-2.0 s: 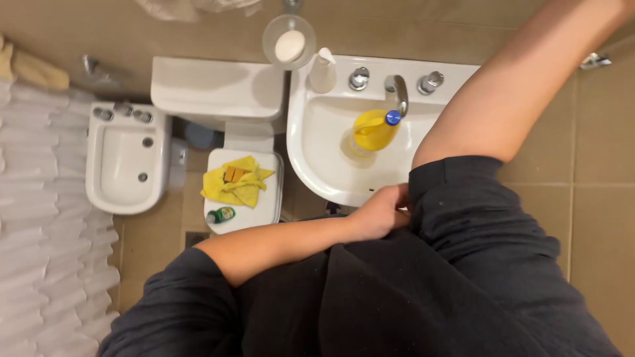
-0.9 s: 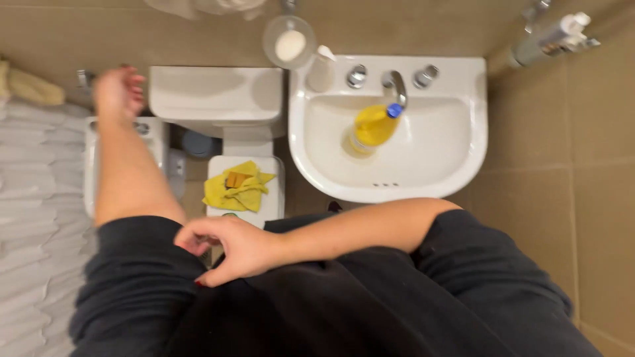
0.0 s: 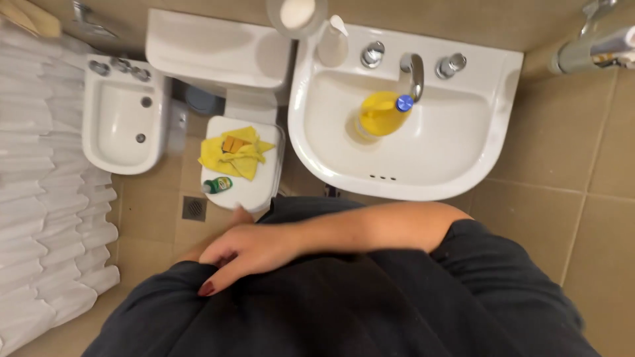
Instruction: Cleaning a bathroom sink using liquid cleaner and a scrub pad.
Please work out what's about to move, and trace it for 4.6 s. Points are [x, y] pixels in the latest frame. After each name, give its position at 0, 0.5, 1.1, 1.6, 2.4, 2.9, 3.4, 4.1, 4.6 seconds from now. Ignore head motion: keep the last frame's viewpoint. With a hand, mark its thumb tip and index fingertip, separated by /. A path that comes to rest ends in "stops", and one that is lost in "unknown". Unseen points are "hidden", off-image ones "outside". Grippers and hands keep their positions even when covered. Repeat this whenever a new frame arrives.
yellow bleach bottle: [381, 115] [381, 115] [371, 127] [332, 134] [315, 120] [348, 126] [380, 109] [395, 114] [379, 91]
blue bottle cap: [404, 102] [404, 102] [391, 123] [351, 131] [346, 105] [393, 94] [456, 72] [530, 86] [473, 139]
white spray bottle: [333, 42] [337, 42] [275, 92] [204, 45] [203, 38] stops
left hand: [251, 183]/[248, 182] [341, 66]/[322, 34] [297, 112]/[281, 83] [227, 58]/[198, 41] [332, 134]/[318, 124] [371, 124]/[356, 117] [411, 106]/[396, 96] [424, 99]/[414, 93] [402, 77]/[397, 69]
right hand: [224, 282]/[212, 282] [393, 123]/[410, 96] [380, 130]/[386, 124] [347, 140]/[352, 132] [327, 127]/[342, 100] [385, 110]/[388, 87] [453, 96]/[441, 82] [507, 103]/[509, 100] [465, 149]/[466, 137]

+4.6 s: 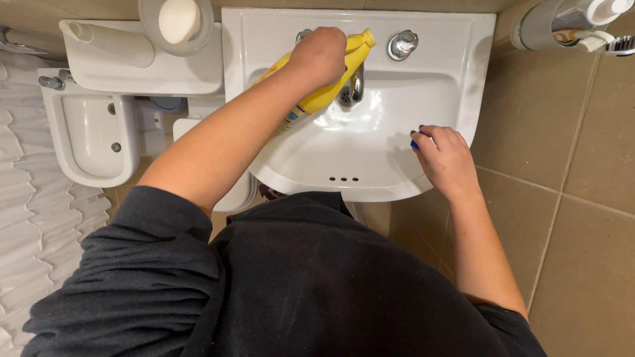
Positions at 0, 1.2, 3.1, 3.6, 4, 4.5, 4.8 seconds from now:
yellow bleach bottle: [319, 84] [297, 65] [169, 62] stops
blue bottle cap: [415, 144] [393, 132] hidden hidden hidden hidden hidden
green dish soap bottle: hidden hidden [136, 207] [80, 223] [146, 210] [303, 196] [338, 177]
left hand: [339, 67]/[333, 57] [310, 51]/[297, 38] [192, 199]/[189, 188] [145, 206]/[144, 197] [193, 199]/[196, 193] [284, 180]/[282, 173] [285, 170]/[284, 152]
right hand: [416, 147]/[415, 135] [384, 143]/[391, 123] [220, 32]/[210, 24] [195, 204]/[171, 167] [253, 197]/[245, 176] [334, 197]/[326, 174] [353, 174]/[363, 154]

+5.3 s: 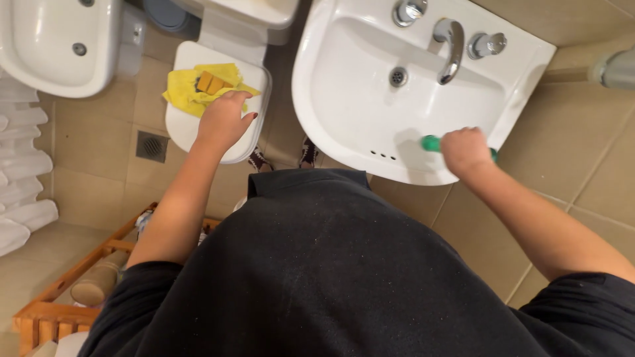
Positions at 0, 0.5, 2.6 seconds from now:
green dish soap bottle: [456, 149] [517, 51] hidden
steel wool scrubber: [197, 84] [197, 84] [202, 97]
left hand: [255, 117]/[251, 98] [235, 124]/[229, 106] unknown
right hand: [459, 147]/[460, 148] [517, 93]/[540, 86] [196, 85]/[199, 81]

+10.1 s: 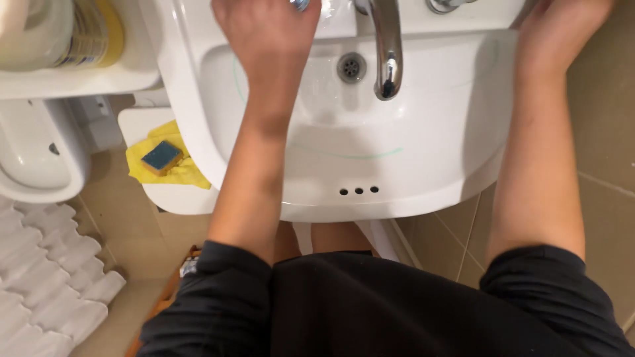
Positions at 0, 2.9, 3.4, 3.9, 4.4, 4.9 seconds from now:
steel wool scrubber: hidden [416, 110] [417, 115] [412, 114] [303, 162] [280, 145]
right hand: [481, 32]/[474, 18] [434, 107]/[426, 103] [437, 114]/[428, 110] [433, 113]/[426, 102] [322, 174]/[318, 168] [302, 157]/[299, 155]

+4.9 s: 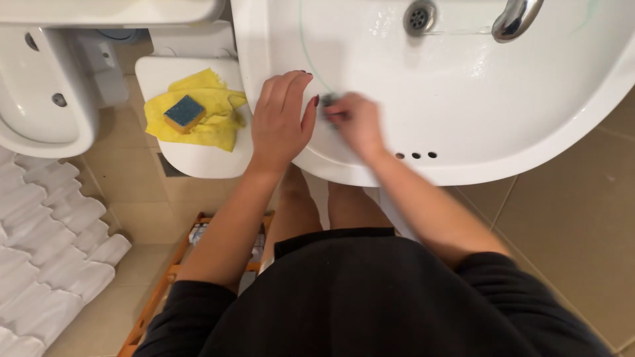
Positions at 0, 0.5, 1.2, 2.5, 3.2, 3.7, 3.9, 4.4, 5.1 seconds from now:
steel wool scrubber: [330, 104] [324, 114] [353, 113] [330, 12] outside [308, 19] [340, 74] [313, 91] outside
left hand: [312, 100]/[308, 77] [306, 98]/[304, 81] [276, 106]/[255, 76] [270, 98]/[253, 67] [276, 99]/[262, 69] [271, 103]/[252, 71] [273, 102]/[255, 69] [271, 104]/[250, 71] [273, 105]/[255, 72]
right hand: [352, 118]/[350, 116] [355, 121]/[348, 118] [364, 113]/[355, 111] [317, 10]/[318, 14] outside [320, 60]/[322, 62] [349, 69]/[350, 78] [321, 88]/[319, 86] [371, 19]/[367, 18]

